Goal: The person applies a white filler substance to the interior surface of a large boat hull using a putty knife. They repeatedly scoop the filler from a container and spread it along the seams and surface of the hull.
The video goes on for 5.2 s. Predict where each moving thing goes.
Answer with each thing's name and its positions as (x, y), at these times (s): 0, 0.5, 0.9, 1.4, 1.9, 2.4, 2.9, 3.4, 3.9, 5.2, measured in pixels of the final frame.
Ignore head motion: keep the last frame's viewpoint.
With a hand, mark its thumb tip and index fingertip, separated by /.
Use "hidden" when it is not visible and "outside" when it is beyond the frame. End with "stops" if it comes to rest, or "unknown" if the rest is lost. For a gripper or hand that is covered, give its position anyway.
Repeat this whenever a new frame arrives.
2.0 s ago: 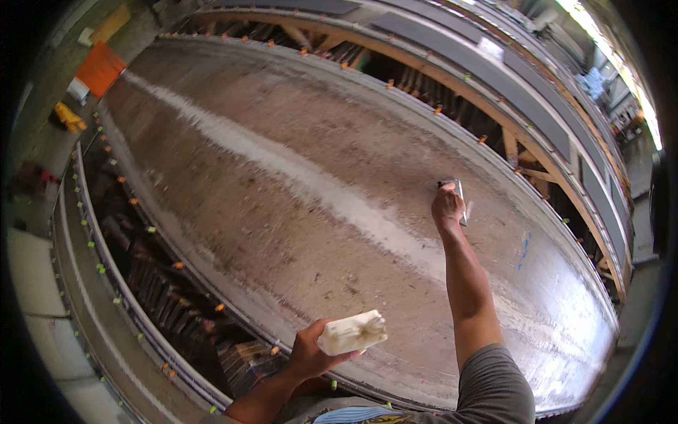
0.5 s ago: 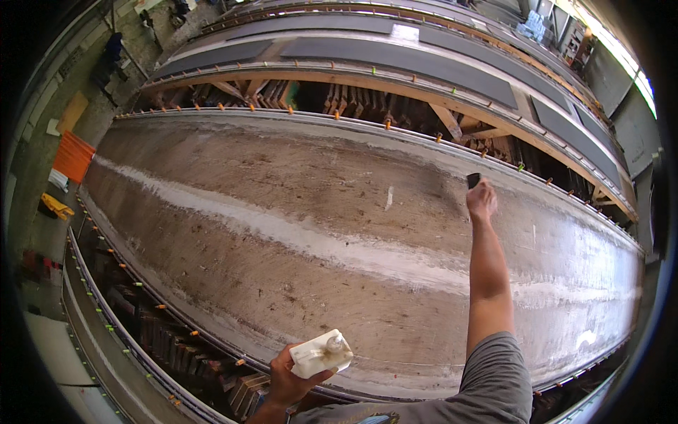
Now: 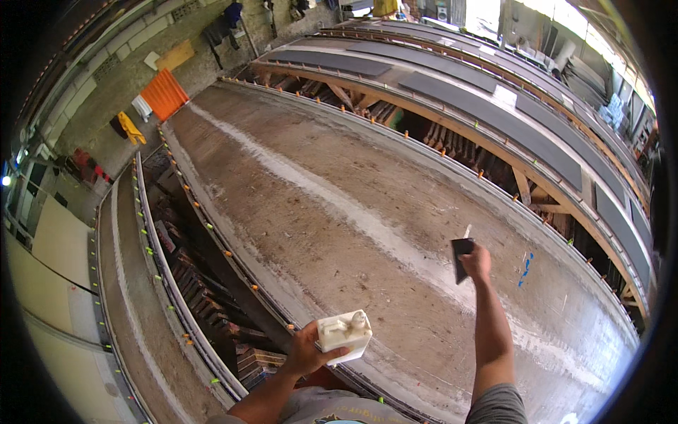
white plastic jug: (345, 336) (296, 274) (260, 246) (244, 241) (221, 218) (200, 196) (187, 188) (185, 182) (184, 168) (189, 163)
dark flat scraper: (462, 259) (439, 222) (426, 205) (414, 212) (428, 235) (316, 250) (291, 243) (281, 231) (237, 200) (255, 202)
left hand: (348, 350)/(336, 328) (295, 288)/(290, 270) (256, 257)/(259, 242) (242, 253)/(240, 237) (219, 227)/(220, 216) (196, 205)/(200, 194) (184, 194)/(189, 184) (182, 186)/(188, 177) (179, 173)/(185, 168) (184, 168)/(191, 162)
right hand: (462, 257)/(467, 248) (438, 228)/(445, 226) (417, 209)/(421, 207) (419, 209)/(425, 214) (428, 230)/(439, 228) (306, 252)/(309, 253) (293, 240)/(299, 248) (272, 231)/(276, 232) (228, 208)/(233, 209) (247, 206)/(250, 207)

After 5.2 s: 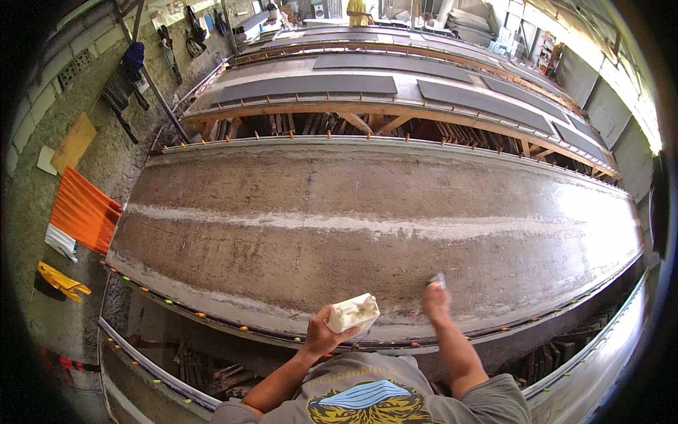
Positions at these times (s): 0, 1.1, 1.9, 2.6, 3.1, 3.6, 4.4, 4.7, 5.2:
white plastic jug: (354, 315) (295, 302) (297, 303) (233, 294) (219, 286) (223, 287) (219, 288) (215, 285) (209, 286)
dark flat scraper: (438, 281) (378, 288) (428, 272) (320, 284) (351, 294) (320, 280) (310, 272) (381, 253) (274, 259)
left hand: (358, 328)/(347, 311) (298, 314)/(290, 297) (299, 315)/(290, 299) (233, 307)/(230, 291) (221, 298)/(217, 282) (225, 296)/(220, 280) (220, 298)/(217, 282) (216, 298)/(213, 280) (210, 297)/(206, 280)
right hand: (429, 292)/(431, 290) (369, 298)/(375, 295) (427, 283)/(431, 280) (317, 295)/(318, 297) (349, 292)/(362, 291) (316, 292)/(323, 287) (300, 271)/(306, 264) (379, 258)/(381, 260) (275, 267)/(282, 265)

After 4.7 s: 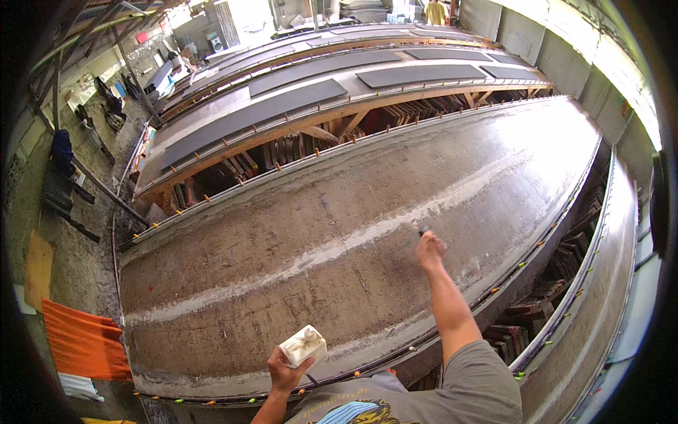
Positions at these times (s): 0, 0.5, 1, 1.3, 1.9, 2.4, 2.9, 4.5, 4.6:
white plastic jug: (304, 348) (299, 352) (297, 357) (273, 362) (227, 375) (220, 376) (193, 377) (169, 380) (169, 380)
dark flat scraper: (425, 235) (332, 290) (430, 250) (367, 311) (314, 322) (283, 332) (264, 307) (306, 301) (302, 302)
left hand: (315, 359)/(297, 344) (309, 362)/(291, 349) (305, 366)/(288, 352) (282, 372)/(267, 356) (233, 384)/(222, 369) (227, 384)/(214, 372) (200, 387)/(191, 375) (174, 387)/(165, 376) (173, 386)/(164, 375)
right hand: (427, 240)/(427, 241) (339, 298)/(342, 292) (431, 256)/(434, 254) (361, 313)/(367, 305) (321, 330)/(323, 329) (290, 340)/(291, 338) (250, 311)/(251, 310) (303, 310)/(310, 305) (297, 313)/(303, 308)

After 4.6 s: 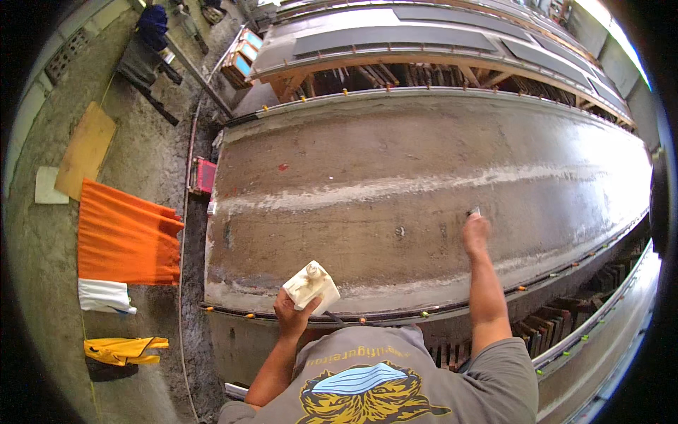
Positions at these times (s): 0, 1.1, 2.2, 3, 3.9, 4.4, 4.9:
white plastic jug: (311, 288) (217, 286) (174, 277) (172, 275) (181, 274) (208, 293) (196, 291)
dark flat scraper: (474, 213) (318, 249) (285, 274) (242, 272) (240, 273) (258, 257) (191, 273)
left hand: (319, 297)/(303, 282) (229, 295)/(220, 286) (181, 284)/(178, 274) (180, 283)/(178, 269) (185, 285)/(187, 269) (214, 305)/(211, 283) (175, 284)/(179, 255)
right hand: (467, 223)/(470, 220) (331, 245)/(340, 241) (306, 268)/(314, 272) (256, 267)/(270, 268) (258, 270)/(268, 274) (267, 264)/(270, 263) (205, 267)/(216, 262)

